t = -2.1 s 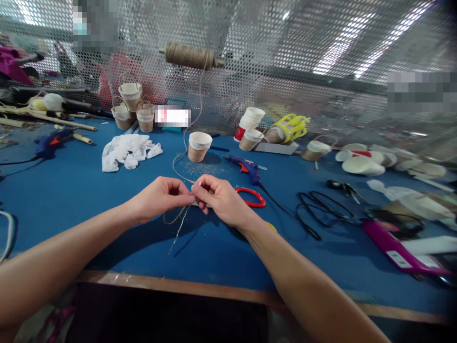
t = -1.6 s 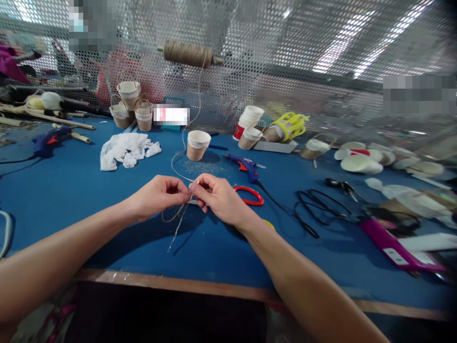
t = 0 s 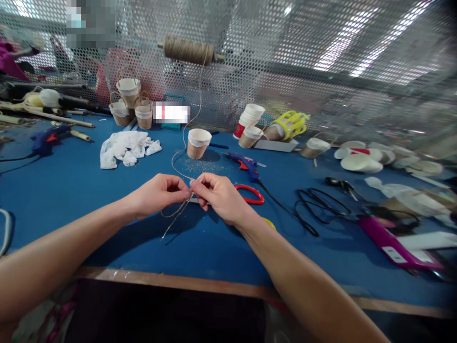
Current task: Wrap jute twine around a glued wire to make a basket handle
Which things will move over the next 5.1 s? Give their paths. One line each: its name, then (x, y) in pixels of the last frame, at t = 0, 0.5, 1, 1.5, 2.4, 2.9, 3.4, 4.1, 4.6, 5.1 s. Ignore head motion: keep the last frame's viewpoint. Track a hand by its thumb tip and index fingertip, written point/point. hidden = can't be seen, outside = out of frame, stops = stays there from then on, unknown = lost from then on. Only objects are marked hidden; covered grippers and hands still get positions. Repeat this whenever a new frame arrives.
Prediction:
right hand: (188, 182)/(196, 192) (190, 182)/(194, 191) (187, 184)/(197, 193) (188, 181)/(197, 192) (190, 178)/(198, 192) (190, 177)/(198, 191) (188, 178)/(201, 191) (196, 173)/(192, 186) (191, 179)/(198, 188) (187, 182)/(197, 191)

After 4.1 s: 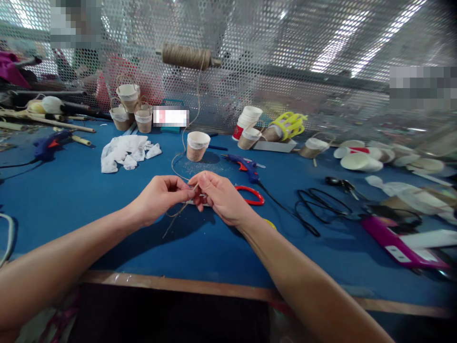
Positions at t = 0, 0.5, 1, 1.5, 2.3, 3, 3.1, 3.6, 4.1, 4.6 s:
thin twine-wrapped wire: (182, 208) (182, 209) (185, 212) (188, 218) (184, 216) (184, 212) (183, 212) (182, 213) (184, 215) (186, 215)
right hand: (195, 175)/(192, 188) (191, 181)/(198, 190) (187, 184)/(197, 193) (191, 182)/(198, 192) (187, 184)/(197, 193) (188, 186)/(195, 194) (186, 187)/(195, 194) (187, 185)/(197, 194) stops

